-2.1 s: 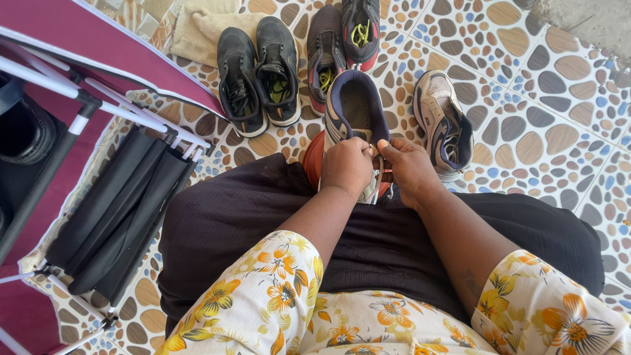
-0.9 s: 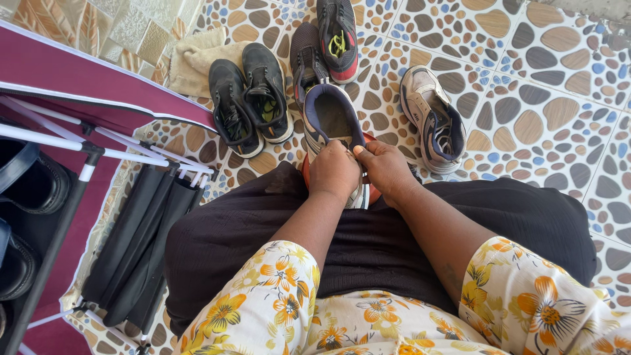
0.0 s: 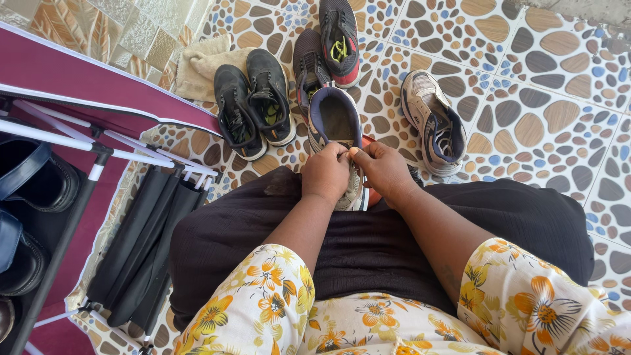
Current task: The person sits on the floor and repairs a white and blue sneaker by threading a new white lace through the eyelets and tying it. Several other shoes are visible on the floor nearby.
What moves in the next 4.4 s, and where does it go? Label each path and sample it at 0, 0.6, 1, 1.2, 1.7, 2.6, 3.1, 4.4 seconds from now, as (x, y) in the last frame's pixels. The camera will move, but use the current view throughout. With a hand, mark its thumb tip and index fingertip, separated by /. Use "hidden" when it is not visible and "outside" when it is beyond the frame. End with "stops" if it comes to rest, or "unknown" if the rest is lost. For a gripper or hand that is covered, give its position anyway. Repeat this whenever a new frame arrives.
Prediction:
left hand: (349, 154)/(346, 154) (342, 161)/(339, 146) (349, 150)/(351, 150) (335, 141)/(335, 140) (350, 154)/(349, 144) (351, 157)/(352, 155) (352, 163)/(347, 162) (349, 154)/(342, 157)
right hand: (352, 151)/(357, 165) (375, 154)/(373, 155) (356, 155)/(352, 153) (349, 156)/(345, 148) (359, 153)/(369, 153) (372, 149)/(370, 153) (370, 150)/(369, 154) (361, 166)/(362, 162)

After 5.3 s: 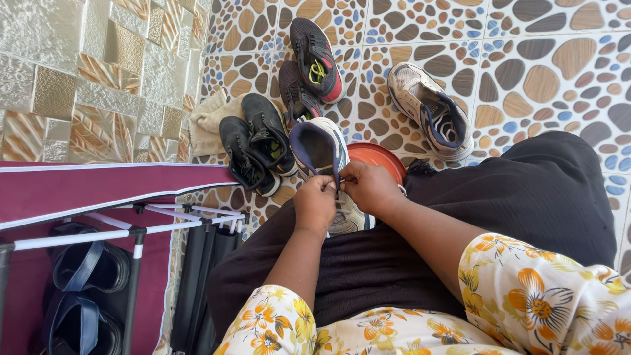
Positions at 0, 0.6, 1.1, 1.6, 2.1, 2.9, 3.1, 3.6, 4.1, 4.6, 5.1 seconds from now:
white and blue sneaker: (328, 172) (327, 172) (327, 174) (324, 169) (326, 173) (326, 168) (327, 171) (327, 167) (326, 167) (321, 164) (317, 162)
white shoelace: (339, 200) (340, 195) (342, 182) (330, 193) (341, 178) (335, 187) (335, 195) (327, 189) (332, 188) (328, 185) (336, 171)
left hand: (334, 182)/(334, 180) (336, 173)/(331, 175) (327, 174)/(324, 181) (332, 172)/(328, 177) (326, 172)/(319, 170) (330, 173)/(323, 176) (324, 172)/(318, 174) (313, 180)/(309, 172) (342, 193)/(335, 197) (333, 209)/(328, 206) (345, 204)/(340, 187)
right hand: (342, 187)/(342, 177) (349, 180)/(349, 178) (366, 149)/(362, 133) (338, 181)/(343, 179) (374, 156)/(376, 155) (336, 185)/(342, 184) (341, 175)/(346, 175) (351, 162)/(341, 157) (348, 176)/(341, 172) (359, 177)/(346, 168) (355, 172)/(362, 162)

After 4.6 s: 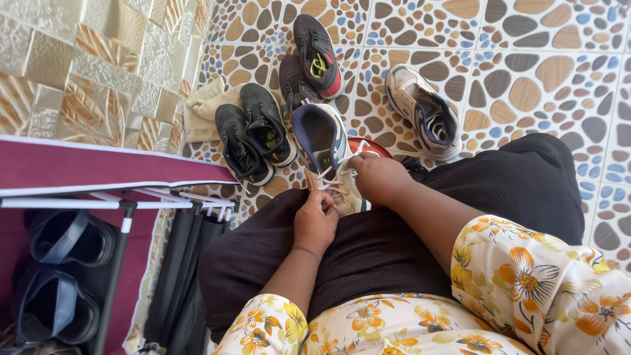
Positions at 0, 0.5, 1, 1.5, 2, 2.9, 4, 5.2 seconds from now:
white and blue sneaker: (327, 159) (324, 156) (295, 170) stops
white shoelace: (332, 181) (341, 168) (341, 182) (346, 170) (341, 154) (351, 158) (342, 174) (344, 165)
left hand: (336, 205)/(330, 202) (348, 201)/(344, 185) (356, 186)/(352, 174) (353, 178)/(350, 157) (348, 157)/(335, 142) (348, 169)/(354, 164) (347, 174)/(359, 164) (362, 187)/(357, 176)
right hand: (363, 176)/(350, 166) (359, 170)/(366, 162) (330, 157)/(327, 148) (338, 129)/(334, 112) (356, 142)/(356, 143) (358, 160)/(364, 148) (355, 190)/(334, 156) (358, 168)/(380, 173)

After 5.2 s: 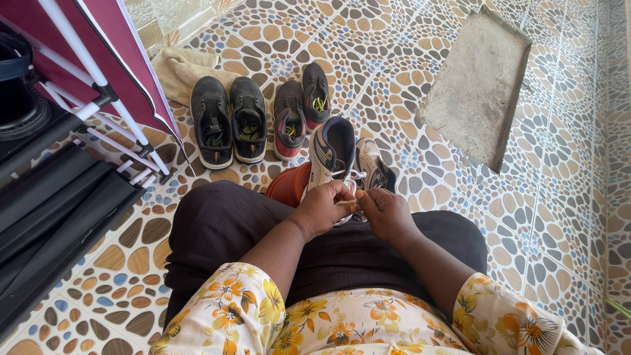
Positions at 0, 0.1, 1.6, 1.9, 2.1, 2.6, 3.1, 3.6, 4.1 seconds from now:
left hand: (360, 208)/(353, 200) (360, 209)/(356, 199) (351, 204)/(348, 206) (354, 204)/(350, 208) (354, 204)/(353, 202) (353, 202)/(351, 201) (354, 210)/(357, 199) (350, 209)/(346, 191) (348, 209)/(347, 184)
right hand: (359, 194)/(367, 207) (362, 193)/(366, 211) (355, 209)/(356, 203) (359, 203)/(361, 199) (360, 201)/(363, 201) (367, 189)/(373, 209) (353, 220)/(348, 192) (357, 213)/(356, 206) (353, 221)/(347, 204)

